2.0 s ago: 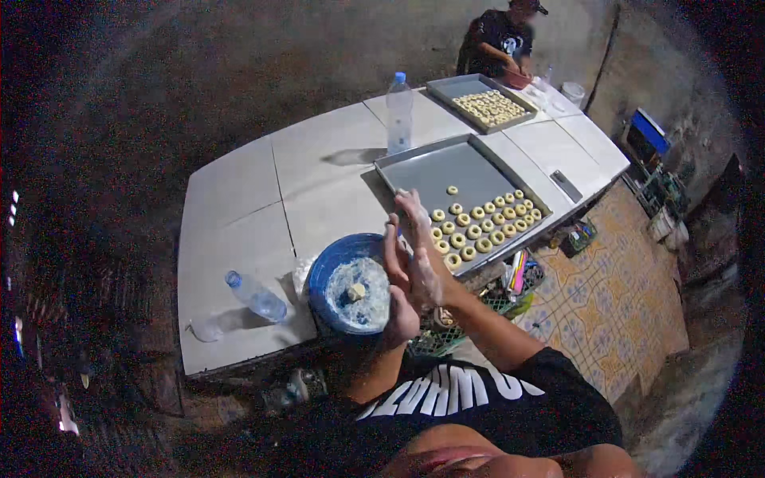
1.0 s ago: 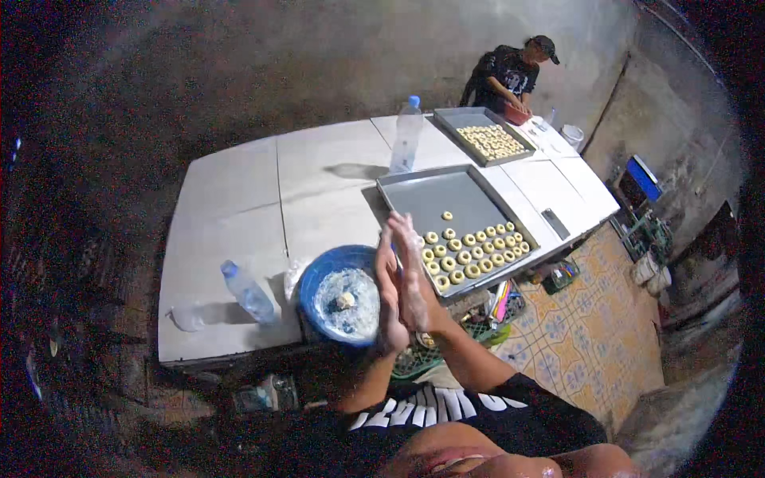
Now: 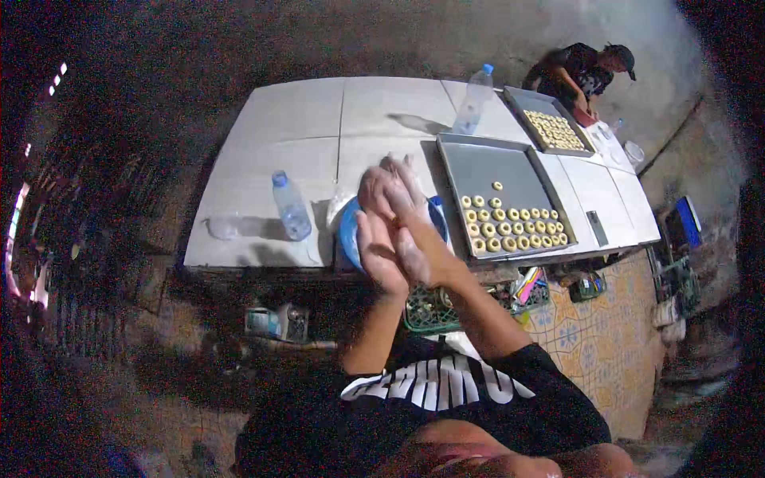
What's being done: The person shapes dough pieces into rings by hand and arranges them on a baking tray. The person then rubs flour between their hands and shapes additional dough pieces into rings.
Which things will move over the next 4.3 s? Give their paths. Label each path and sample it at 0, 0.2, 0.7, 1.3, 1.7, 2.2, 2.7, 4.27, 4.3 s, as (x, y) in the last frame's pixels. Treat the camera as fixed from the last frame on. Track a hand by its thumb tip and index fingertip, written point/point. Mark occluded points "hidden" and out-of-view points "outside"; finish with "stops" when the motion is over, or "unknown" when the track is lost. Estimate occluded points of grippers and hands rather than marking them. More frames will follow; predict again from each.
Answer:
small pale dough piece: hidden hidden hidden (425, 334) (431, 304) (426, 291) (406, 280) (457, 276) (457, 275)
left hand: (358, 213)/(375, 172) (371, 239)/(378, 195) (425, 305)/(427, 269) (405, 301)/(430, 276) (415, 269)/(450, 246) (403, 254)/(449, 221) (363, 247)/(405, 212) (446, 273)/(455, 264) (445, 272)/(454, 264)
right hand: (398, 238)/(381, 173) (389, 262)/(362, 197) (442, 321)/(425, 264) (448, 348)/(446, 330) (439, 338)/(443, 313) (423, 331)/(433, 296) (396, 332)/(402, 284) (443, 313)/(460, 281) (441, 312)/(458, 280)

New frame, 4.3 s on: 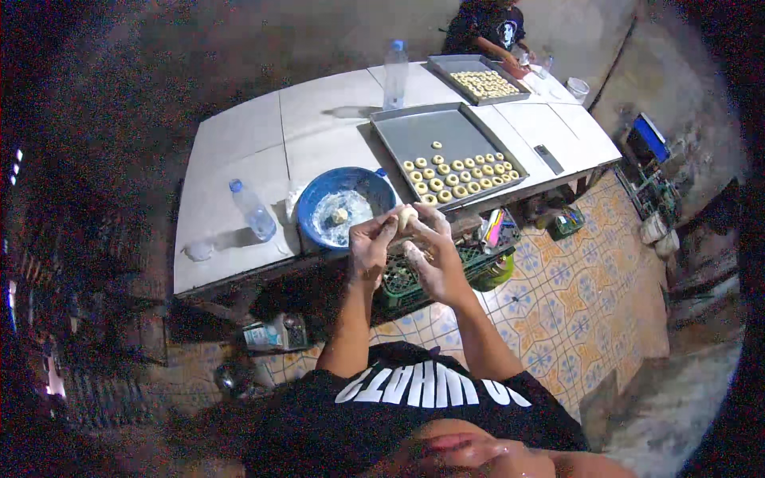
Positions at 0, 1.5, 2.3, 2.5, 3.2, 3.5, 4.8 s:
small pale dough piece: (406, 216) (335, 230) (324, 205) (333, 205) (347, 183) (357, 180) (374, 179)
left hand: (396, 217)/(403, 209) (328, 228)/(331, 220) (294, 187)/(330, 181) (293, 182)/(326, 167) (336, 178)/(345, 173) (348, 184)/(344, 177) (375, 180)/(371, 174)
right hand: (401, 251)/(407, 219) (335, 241)/(338, 228) (328, 219)/(331, 202) (334, 215)/(342, 198) (344, 192)/(345, 185) (354, 187)/(354, 179) (374, 193)/(376, 178)

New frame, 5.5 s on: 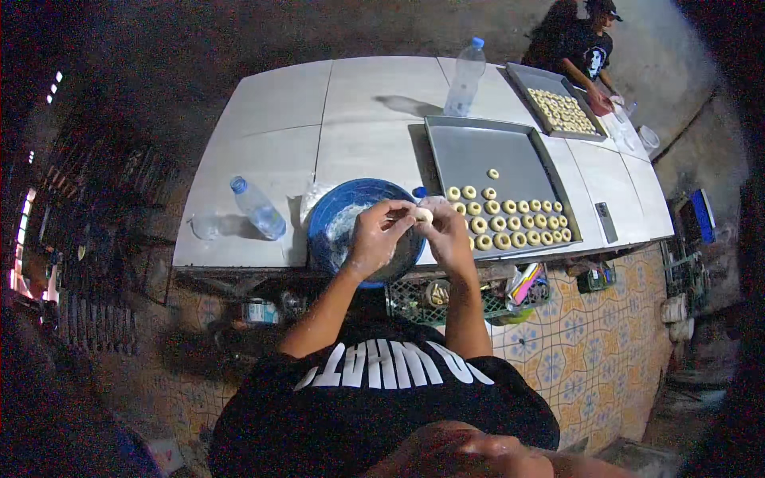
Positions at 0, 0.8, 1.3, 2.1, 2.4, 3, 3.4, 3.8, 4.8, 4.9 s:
small pale dough piece: (423, 215) (413, 208) (406, 203) (406, 190) (376, 202) (354, 206) (342, 208) (328, 211) hidden hidden
left hand: (414, 218)/(413, 208) (407, 208)/(411, 198) (391, 199)/(391, 190) (395, 201)/(405, 207) (377, 216)/(375, 194) (344, 198)/(364, 206) (338, 182)/(352, 195) (325, 188)/(334, 199) (356, 154)/(365, 166) (370, 157)/(376, 170)
right hand: (418, 224)/(418, 214) (420, 220)/(413, 210) (404, 217)/(399, 200) (419, 199)/(409, 191) (388, 210)/(377, 206) (348, 242)/(354, 216) (356, 194)/(338, 199) (337, 243)/(337, 212) (405, 159)/(358, 179) (416, 156)/(359, 165)

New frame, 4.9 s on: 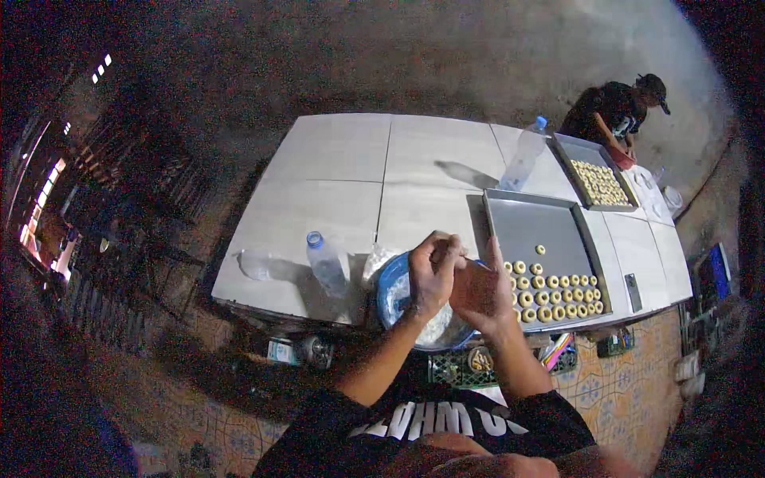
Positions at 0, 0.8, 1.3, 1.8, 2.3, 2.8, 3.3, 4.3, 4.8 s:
small pale dough piece: hidden hidden hidden hidden (399, 219) hidden hidden (475, 250) (501, 248)
left hand: (457, 239)/(459, 250) (474, 221)/(479, 232) (466, 218)/(468, 243) (455, 214)/(462, 236) (388, 189)/(409, 197) (394, 207)/(390, 241) (419, 222)/(421, 256) (455, 254)/(467, 234) (492, 254)/(496, 234)
right hand: (494, 240)/(445, 244) (524, 240)/(454, 242) (515, 244)/(461, 240) (525, 242)/(461, 231) (422, 234)/(404, 223) (453, 232)/(395, 230) (458, 257)/(412, 247) (468, 262)/(468, 249) (499, 255)/(488, 251)

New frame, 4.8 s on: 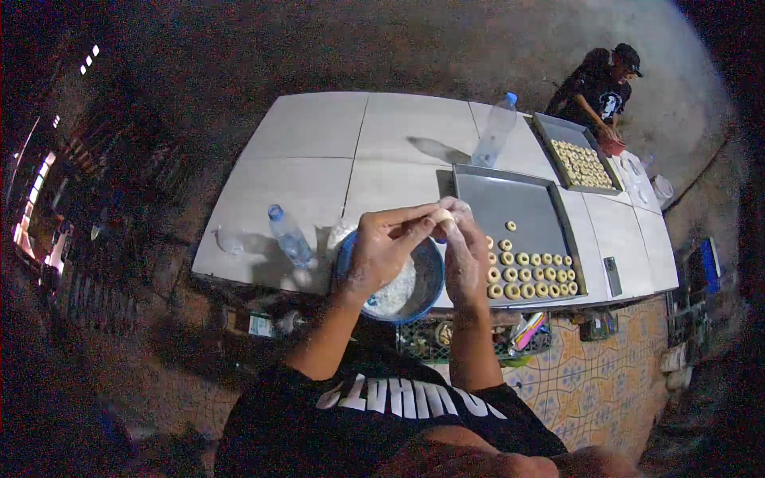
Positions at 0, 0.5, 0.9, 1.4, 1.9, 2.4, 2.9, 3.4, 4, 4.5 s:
small pale dough piece: (443, 217) (405, 217) (380, 203) (372, 134) (374, 153) (403, 167) (412, 186) (404, 221) (418, 217) hidden
left hand: (431, 223)/(438, 204) (386, 219)/(394, 209) (370, 200)/(382, 190) (358, 149)/(365, 133) (355, 157)/(358, 144) (387, 170)/(393, 153) (398, 181)/(406, 170) (398, 218)/(404, 209) (424, 224)/(424, 204) (402, 199)/(416, 223)
right hand: (441, 225)/(432, 220) (402, 220)/(391, 224) (375, 207)/(368, 208) (390, 143)/(365, 144) (370, 159)/(362, 159) (401, 171)/(396, 171) (423, 174)/(404, 178) (420, 210)/(397, 213) (445, 227)/(417, 215) (469, 237)/(398, 224)

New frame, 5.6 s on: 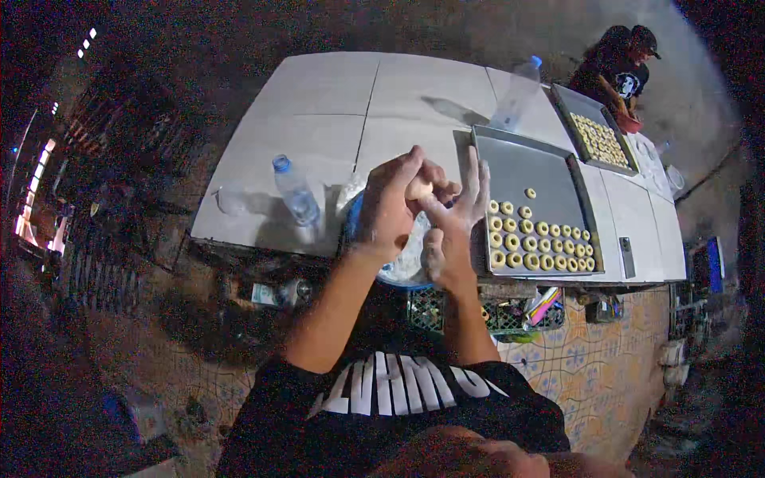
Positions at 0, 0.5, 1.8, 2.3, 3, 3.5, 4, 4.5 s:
small pale dough piece: (418, 188) hidden (438, 170) (441, 174) (442, 177) (431, 176) stops
left hand: (422, 155)/(435, 176) (436, 171)/(437, 172) (432, 185)/(424, 154) (431, 188)/(433, 162) (432, 191)/(438, 171) (428, 188)/(426, 163) (426, 192)/(419, 165) (425, 190)/(420, 167)
right hand: (438, 222)/(413, 187) (479, 207)/(418, 181) (511, 202)/(430, 168) (520, 211)/(440, 179) (511, 207)/(440, 181) (431, 225)/(423, 185) (491, 194)/(432, 177) (482, 197)/(430, 178)

